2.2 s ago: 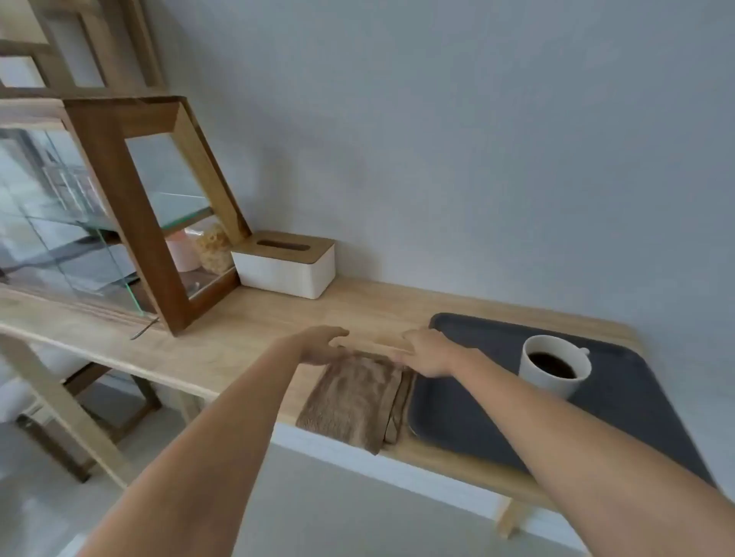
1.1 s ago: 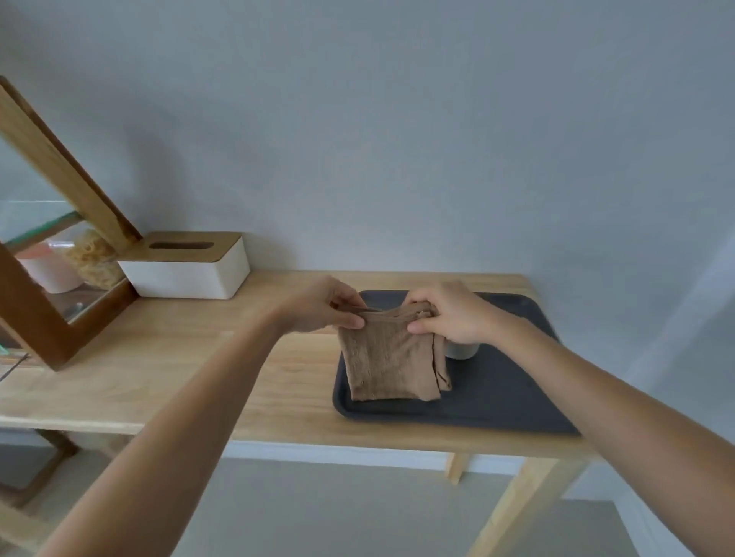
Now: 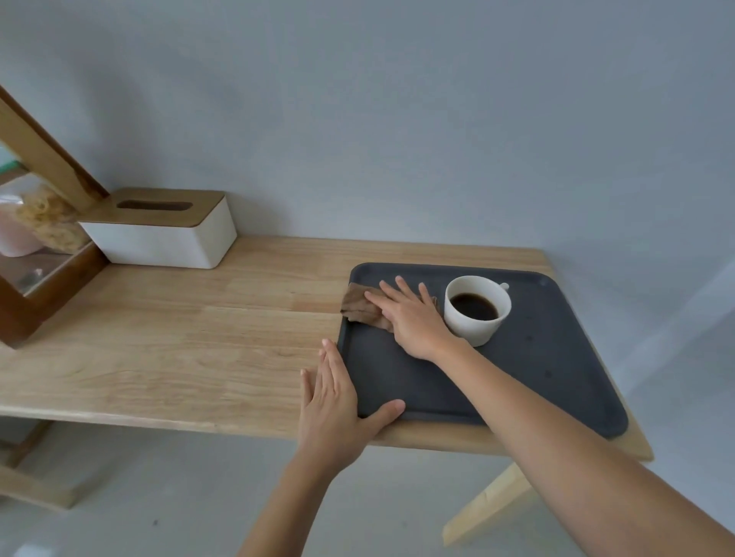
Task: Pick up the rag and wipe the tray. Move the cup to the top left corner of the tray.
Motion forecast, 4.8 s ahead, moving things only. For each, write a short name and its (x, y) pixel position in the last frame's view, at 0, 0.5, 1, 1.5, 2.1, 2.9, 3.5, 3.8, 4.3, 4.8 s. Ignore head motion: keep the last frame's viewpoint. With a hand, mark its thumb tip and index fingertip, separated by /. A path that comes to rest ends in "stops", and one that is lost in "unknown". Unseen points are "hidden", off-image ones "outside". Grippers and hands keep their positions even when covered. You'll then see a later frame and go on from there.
brown cloth rag: (377, 307) (379, 278) (371, 330) (372, 297) (452, 380) (515, 382) stops
white cup of coffee: (475, 310) (475, 310) (475, 310) (475, 310) (475, 310) (475, 310) (461, 301) (407, 282) (390, 276) (401, 282)
left hand: (403, 396)/(322, 338) (401, 395)/(324, 336) (403, 400)/(326, 335) (406, 403)/(327, 334) (405, 405)/(328, 332) (444, 358)/(398, 294) (456, 325)/(433, 290) (403, 304)/(385, 272) (390, 300)/(363, 268) (442, 378)/(390, 329)
right hand: (395, 312)/(369, 286) (393, 288)/(373, 264) (380, 339)/(368, 314) (381, 310)/(363, 285) (470, 386)/(437, 370) (539, 345)/(523, 305) (477, 321)/(479, 292) (424, 300)/(426, 274) (408, 298)/(409, 266) (530, 397)/(503, 361)

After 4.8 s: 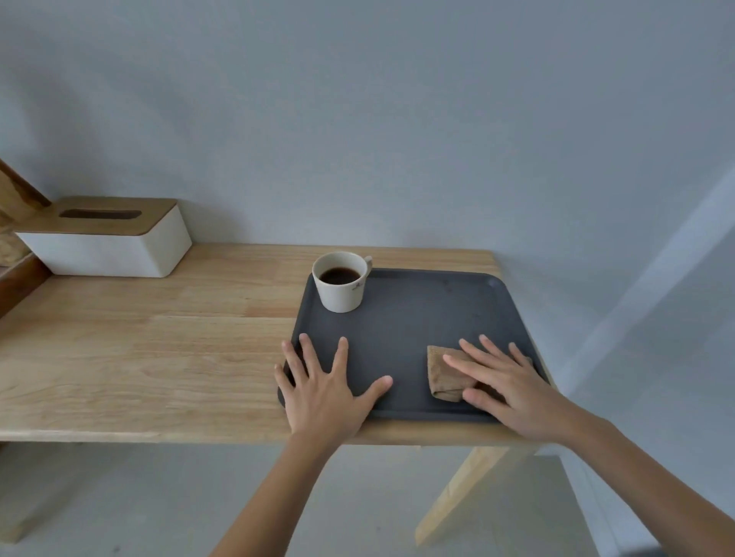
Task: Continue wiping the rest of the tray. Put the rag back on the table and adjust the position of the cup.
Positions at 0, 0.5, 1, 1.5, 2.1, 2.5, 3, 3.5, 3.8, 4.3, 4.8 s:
brown cloth rag: (462, 376) (438, 304) (418, 339) (445, 294) (454, 365) (463, 365) (497, 324) (265, 312) (195, 287) (209, 360) (222, 365)
left hand: (387, 375)/(340, 331) (393, 384)/(344, 333) (392, 382)/(342, 332) (392, 385)/(344, 332) (390, 379)/(345, 333) (379, 348)/(363, 325) (452, 315)/(438, 322) (218, 258)/(231, 268) (157, 288)/(167, 280) (193, 396)/(202, 332) (294, 294)/(283, 261)
right hand: (467, 389)/(446, 356) (440, 307)/(427, 289) (418, 345)/(403, 323) (452, 299)/(443, 281) (443, 386)/(436, 349) (458, 328)/(481, 358) (520, 269)/(512, 248) (329, 269)/(309, 266) (257, 281)/(235, 274) (240, 383)/(258, 330) (369, 283)/(370, 265)

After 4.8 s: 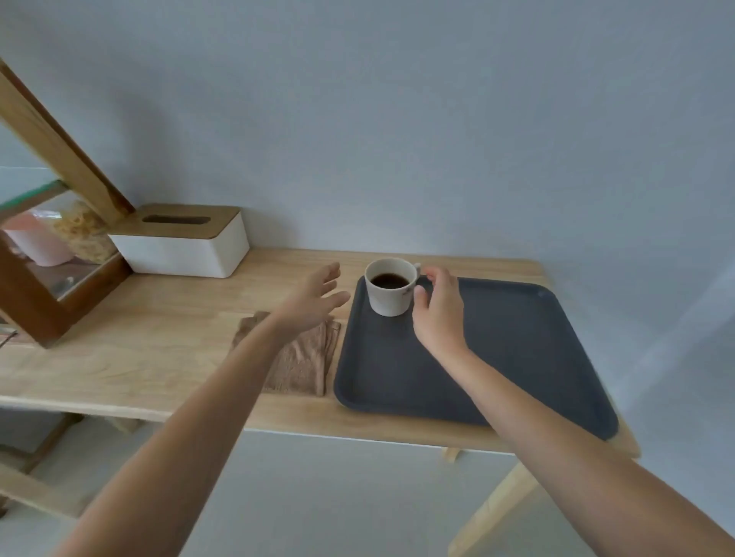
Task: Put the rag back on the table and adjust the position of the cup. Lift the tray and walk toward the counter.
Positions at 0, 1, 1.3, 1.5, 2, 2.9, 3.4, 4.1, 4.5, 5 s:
white cup of coffee: (390, 286) (462, 312) (469, 320) (468, 320) (461, 319) outside outside hidden hidden hidden
dark gray tray: (471, 350) (471, 350) (471, 350) (471, 350) (461, 354) outside outside outside outside outside
left hand: (349, 296)/(338, 265) (444, 320)/(440, 292) (448, 324)/(449, 298) (444, 324)/(444, 296) (363, 315)/(357, 308) (631, 342)/(622, 342) outside outside outside outside
right hand: (420, 289)/(421, 271) (468, 328)/(490, 319) (476, 335)/(500, 328) (476, 334)/(497, 329) (573, 357)/(573, 338) outside unknown

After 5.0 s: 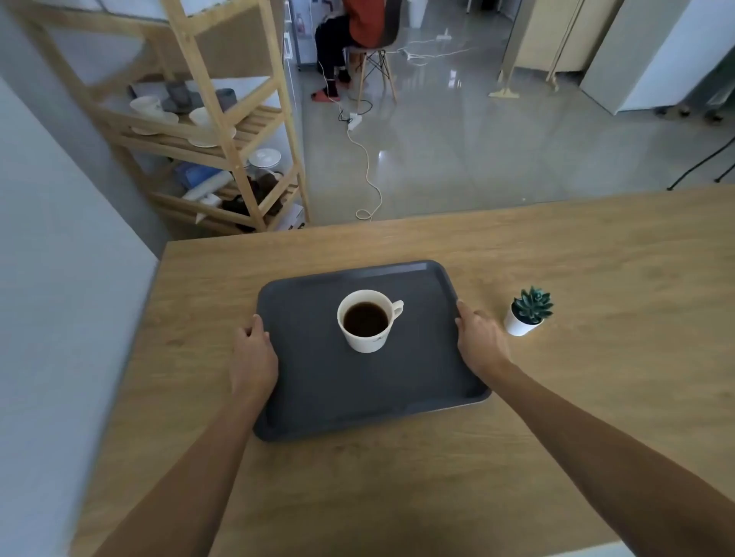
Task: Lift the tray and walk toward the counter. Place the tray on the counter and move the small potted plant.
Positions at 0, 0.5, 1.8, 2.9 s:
small succulent in white pot: (526, 314) (526, 314) (529, 314) (189, 244)
left hand: (264, 333)/(256, 321) (267, 330)/(256, 313) (518, 316)/(529, 316) (163, 249)/(187, 246)
right hand: (461, 319)/(461, 302) (458, 319)/(460, 302) (547, 338)/(541, 318) (215, 253)/(203, 246)

